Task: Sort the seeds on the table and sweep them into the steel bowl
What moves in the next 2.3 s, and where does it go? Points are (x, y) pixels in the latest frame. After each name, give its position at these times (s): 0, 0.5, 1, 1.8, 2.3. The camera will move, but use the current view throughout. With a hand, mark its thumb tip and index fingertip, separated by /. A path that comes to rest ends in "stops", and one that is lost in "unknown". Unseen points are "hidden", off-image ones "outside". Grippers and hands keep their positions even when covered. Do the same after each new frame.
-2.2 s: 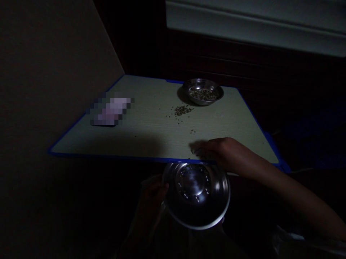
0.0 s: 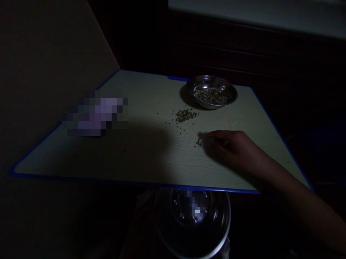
left hand: (162, 202)/(165, 200) (171, 207)/(172, 200) (167, 203)/(168, 202) (167, 201)/(168, 199) (168, 202)/(168, 197)

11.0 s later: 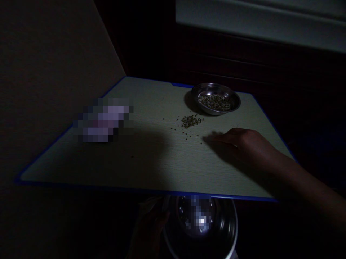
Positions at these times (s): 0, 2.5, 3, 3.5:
clear plastic scraper: (213, 138) (198, 135) (199, 139) (199, 139)
right hand: (223, 144)/(209, 140) (205, 137)/(199, 129) stops

